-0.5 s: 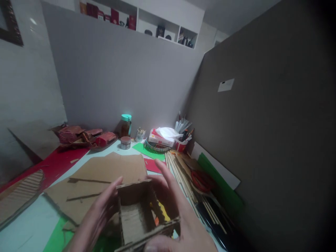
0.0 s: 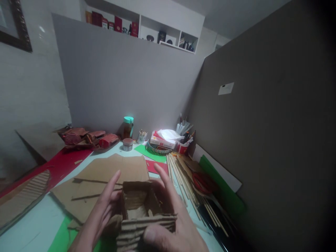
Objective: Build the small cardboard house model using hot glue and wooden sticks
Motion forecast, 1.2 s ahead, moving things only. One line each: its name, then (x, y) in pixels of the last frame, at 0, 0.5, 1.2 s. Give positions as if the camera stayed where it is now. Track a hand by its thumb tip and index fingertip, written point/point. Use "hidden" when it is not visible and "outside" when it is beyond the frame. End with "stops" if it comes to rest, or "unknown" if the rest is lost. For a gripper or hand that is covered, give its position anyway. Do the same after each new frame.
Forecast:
right hand: (139, 251)/(151, 165) outside/(156, 162) outside/(150, 164)

